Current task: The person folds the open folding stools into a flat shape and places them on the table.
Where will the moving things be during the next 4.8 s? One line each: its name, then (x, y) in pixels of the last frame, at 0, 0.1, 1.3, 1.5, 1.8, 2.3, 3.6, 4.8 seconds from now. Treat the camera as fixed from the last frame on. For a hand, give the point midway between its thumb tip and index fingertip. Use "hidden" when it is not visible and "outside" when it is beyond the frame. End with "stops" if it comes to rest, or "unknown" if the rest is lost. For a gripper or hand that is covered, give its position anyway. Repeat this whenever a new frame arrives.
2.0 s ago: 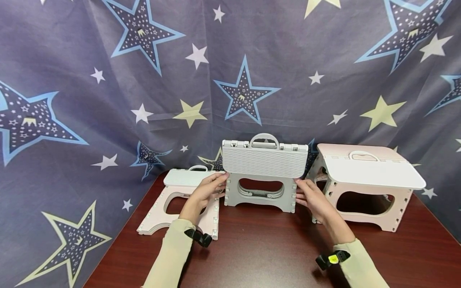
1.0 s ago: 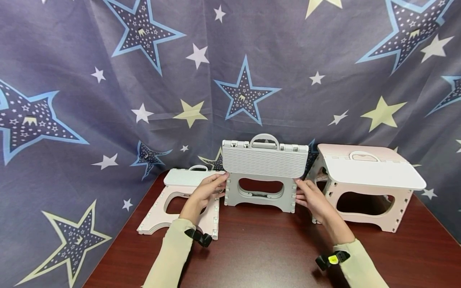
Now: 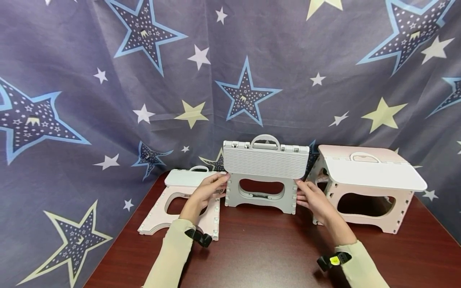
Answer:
pale blue folding stool: (264, 176) (263, 176) (263, 175) (263, 175) (265, 176) (264, 178) (262, 183) (260, 191)
left hand: (224, 177) (223, 176) (223, 176) (224, 176) (225, 176) (225, 179) (224, 185) (224, 191)
right hand: (289, 183) (289, 182) (288, 180) (289, 180) (289, 179) (288, 184) (285, 191) (284, 196)

